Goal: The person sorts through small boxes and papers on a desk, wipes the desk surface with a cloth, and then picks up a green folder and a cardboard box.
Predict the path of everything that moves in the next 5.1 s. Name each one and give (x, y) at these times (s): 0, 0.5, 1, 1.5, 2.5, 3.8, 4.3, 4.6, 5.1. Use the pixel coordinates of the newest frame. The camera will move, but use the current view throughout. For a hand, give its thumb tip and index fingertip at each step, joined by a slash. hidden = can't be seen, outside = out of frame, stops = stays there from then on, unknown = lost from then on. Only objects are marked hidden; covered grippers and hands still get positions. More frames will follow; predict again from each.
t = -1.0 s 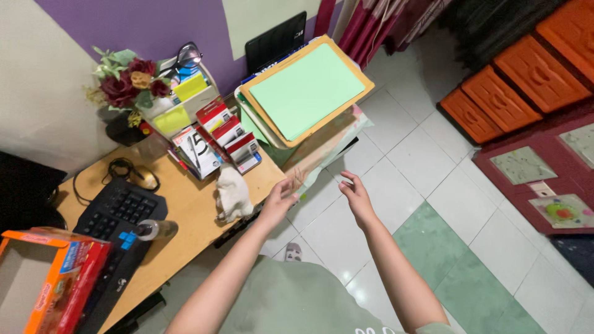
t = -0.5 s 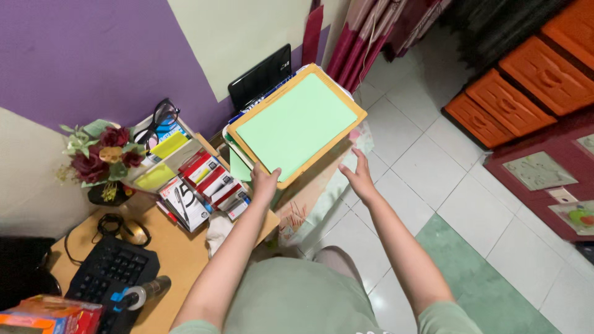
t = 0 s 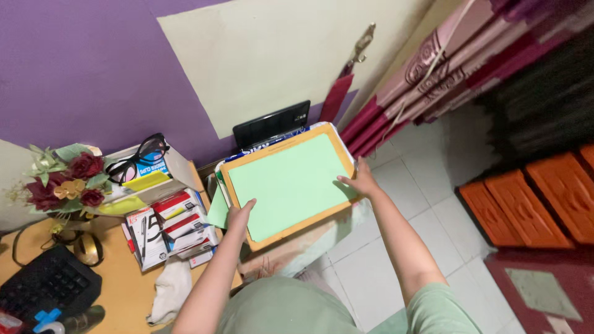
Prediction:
stack of green paper and tan envelopes: (289, 186) (315, 177) (334, 196) (345, 230) outside outside outside outside outside
stacked orange and red snack boxes: (7, 325) (7, 325) (7, 325) (7, 325) (7, 325) (7, 325) (7, 325) (7, 325) outside
left hand: (255, 202)/(250, 202) (285, 200)/(274, 195) (291, 209)/(290, 213) (306, 260)/(295, 244) outside outside outside outside outside
right hand: (336, 178)/(360, 154) (356, 160)/(363, 156) (371, 167)/(372, 173) (389, 214)/(384, 198) outside outside outside outside/(3, 282) outside/(14, 295)

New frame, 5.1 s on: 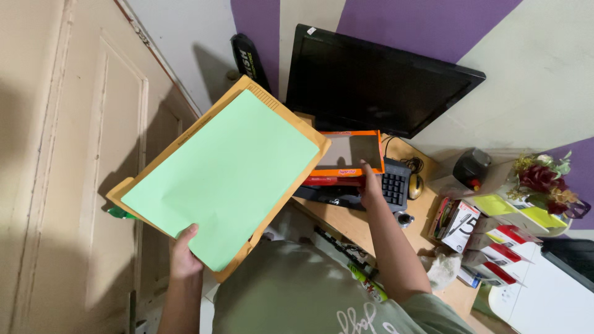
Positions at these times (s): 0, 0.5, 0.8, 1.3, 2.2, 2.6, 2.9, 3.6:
stack of green paper and tan envelopes: (220, 176) (222, 178) (244, 183) (331, 179) (319, 162) (325, 163) stops
stacked orange and red snack boxes: (345, 159) (352, 153) (396, 149) (499, 179) (370, 153) (357, 137) stops
left hand: (194, 228)/(198, 211) (196, 228)/(203, 216) (206, 231)/(215, 213) (281, 193)/(285, 181) (289, 137)/(270, 125) (328, 154)/(322, 125) (318, 165)/(320, 159) (396, 270)/(385, 277)
right hand: (364, 164)/(362, 166) (369, 169)/(374, 164) (426, 170)/(439, 161) (515, 209)/(532, 203) (393, 169)/(391, 167) (388, 165)/(406, 165) (410, 194)/(440, 194) (425, 276)/(434, 272)

